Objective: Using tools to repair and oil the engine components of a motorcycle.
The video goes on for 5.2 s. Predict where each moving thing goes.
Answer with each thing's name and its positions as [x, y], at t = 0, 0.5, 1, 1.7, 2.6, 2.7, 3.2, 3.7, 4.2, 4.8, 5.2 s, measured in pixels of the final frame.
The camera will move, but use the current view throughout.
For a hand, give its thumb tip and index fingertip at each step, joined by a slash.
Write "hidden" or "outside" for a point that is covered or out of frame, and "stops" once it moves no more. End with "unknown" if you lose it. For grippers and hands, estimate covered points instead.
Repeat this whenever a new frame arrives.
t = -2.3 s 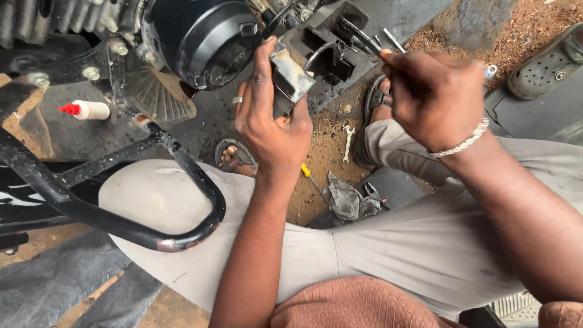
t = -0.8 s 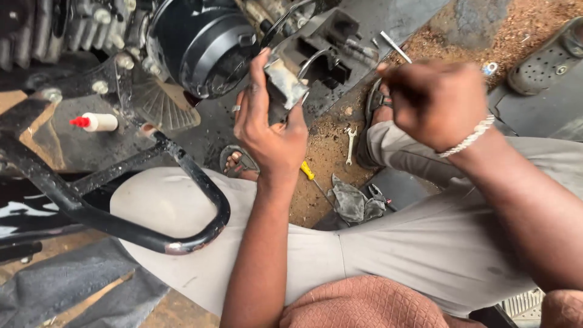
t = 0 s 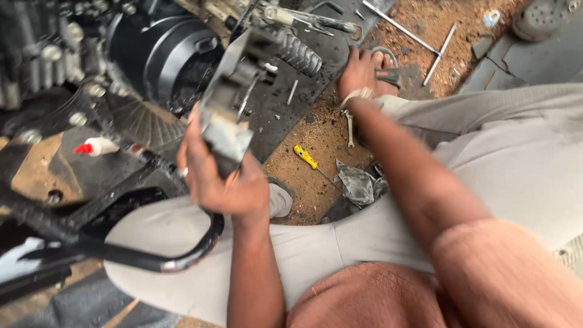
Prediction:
dirty black sprocket cover: [233, 98] [241, 97] [236, 104] [237, 116] [326, 169] hidden hidden hidden hidden hidden hidden
orange-handled scissors: [340, 48] [350, 41] [377, 54] stops
yellow-handled screwdriver: [317, 168] [317, 168] [306, 157] [313, 171] [411, 118] [388, 100] [333, 84] [309, 63] [304, 83] [305, 76] [316, 62]
left hand: [240, 123]/[191, 114] [241, 124]/[191, 116] [246, 147]/[185, 120] [235, 149]/[187, 118] [321, 160]/[317, 157] [346, 164]/[341, 157] [362, 155]/[358, 129] [344, 178]/[343, 169] [361, 133]/[348, 119] [359, 154]/[354, 142] [366, 153]/[355, 137]
right hand: [349, 75]/[355, 46] [350, 61]/[361, 35] [307, 162]/[311, 158] [300, 171]/[306, 166] [375, 101]/[369, 39] [360, 98]/[339, 56] [316, 87]/[294, 79] [298, 76]/[280, 65] [295, 89]/[286, 70] [300, 80]/[287, 60] [307, 67]/[291, 46]

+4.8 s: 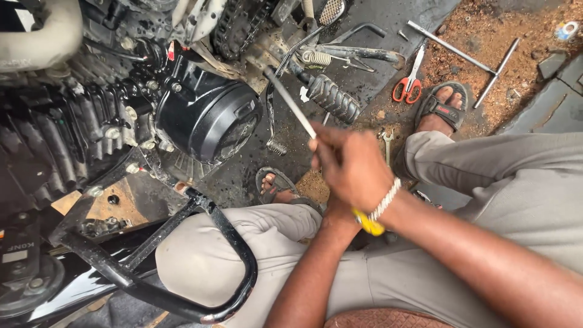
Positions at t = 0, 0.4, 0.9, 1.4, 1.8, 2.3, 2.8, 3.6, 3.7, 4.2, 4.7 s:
dirty black sprocket cover: hidden hidden hidden [343, 201] [340, 201] [336, 197] [332, 193] hidden hidden hidden hidden
yellow-handled screwdriver: [323, 153] [334, 138] [332, 122] [343, 125] [350, 136] [311, 106] [346, 124] [304, 119] [309, 119] [316, 128] [350, 138]
left hand: [382, 185]/[379, 171] [388, 188]/[380, 169] [378, 199]/[378, 184] [384, 190]/[387, 189] [384, 191]/[384, 180] [382, 169]/[383, 166] [380, 185]/[379, 172] [388, 185]/[383, 155] [372, 189]/[377, 166] [371, 184]/[375, 170] [372, 183]/[376, 174]
right hand: [321, 144]/[311, 122] [330, 129]/[316, 107] [329, 119]/[318, 99] [343, 134]/[337, 111] [334, 127]/[330, 99] [303, 115]/[306, 66] [329, 118]/[312, 87] [299, 99]/[305, 70] [303, 100]/[302, 67] [305, 112]/[301, 75] [335, 128]/[324, 88]

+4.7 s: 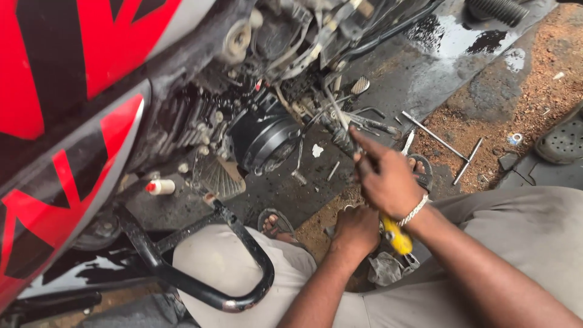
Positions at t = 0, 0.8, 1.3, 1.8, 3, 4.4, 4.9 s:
yellow-handled screwdriver: [366, 169] [370, 154] [363, 164] [366, 157] [374, 177] [336, 162] [337, 151]
right hand: [357, 158]/[349, 131] [362, 146]/[353, 122] [358, 158]/[344, 136] [380, 172]/[361, 146] [368, 163]/[364, 175] [342, 174]/[331, 145] [345, 175]/[336, 144]

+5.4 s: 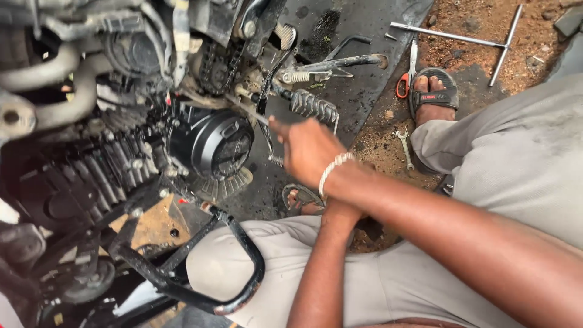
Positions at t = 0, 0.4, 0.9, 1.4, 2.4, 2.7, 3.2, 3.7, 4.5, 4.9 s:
yellow-handled screwdriver: [282, 132] [298, 123] [299, 149] [284, 134] [311, 144] [306, 145] [311, 125] [346, 123] [334, 133] [349, 135]
left hand: [386, 187]/[384, 165] [379, 184]/[380, 166] [382, 181]/[382, 165] [375, 183]/[376, 170] [372, 192]/[370, 185] [371, 189]/[371, 184] [370, 190]/[371, 178] [366, 191]/[369, 174] [364, 186]/[368, 169] [366, 185]/[368, 160]
right hand: [294, 135]/[272, 115] [299, 130]/[283, 114] [291, 139]/[278, 128] [293, 146]/[273, 119] [304, 137]/[291, 122] [299, 141]/[288, 126] [320, 144]/[304, 109] [339, 128]/[310, 102] [319, 125]/[312, 113] [334, 129]/[327, 119]

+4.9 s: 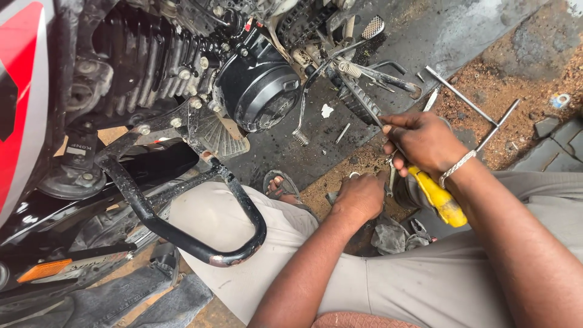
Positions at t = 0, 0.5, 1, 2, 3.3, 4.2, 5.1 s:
yellow-handled screwdriver: [394, 141] [390, 116] [408, 130] [418, 105] [405, 112] [350, 144] [346, 131]
left hand: [373, 196]/[381, 174] [375, 195]/[381, 178] [373, 194]/[378, 178] [372, 196]/[376, 181] [362, 199]/[374, 177] [367, 212]/[373, 192] [366, 202]/[377, 176]
right hand: [385, 130]/[376, 120] [385, 119]/[372, 99] [401, 130]/[389, 114] [396, 98]/[390, 91] [400, 97]/[397, 84] [349, 127]/[334, 108] [347, 117]/[335, 97]

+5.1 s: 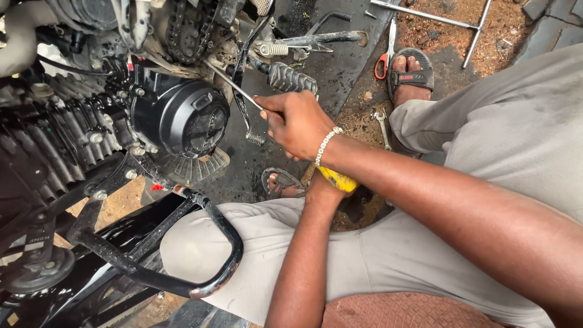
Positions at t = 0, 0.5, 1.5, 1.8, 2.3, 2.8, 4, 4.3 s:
yellow-handled screwdriver: [278, 125] [270, 125] [281, 129] [282, 131] [280, 123] [293, 124] [286, 117] [316, 100]
left hand: [354, 169]/[355, 139] [360, 168]/[357, 137] [364, 169]/[357, 157] [352, 175]/[353, 164] [352, 182]/[357, 161] [355, 180]/[356, 167] [357, 178]/[355, 168] [360, 181]/[359, 172]
right hand: [269, 113]/[252, 98] [262, 111]/[244, 99] [266, 116]/[258, 103] [256, 121]/[246, 108] [261, 112]/[250, 102] [269, 107]/[259, 95] [278, 113]/[269, 102] [313, 113]/[302, 83]

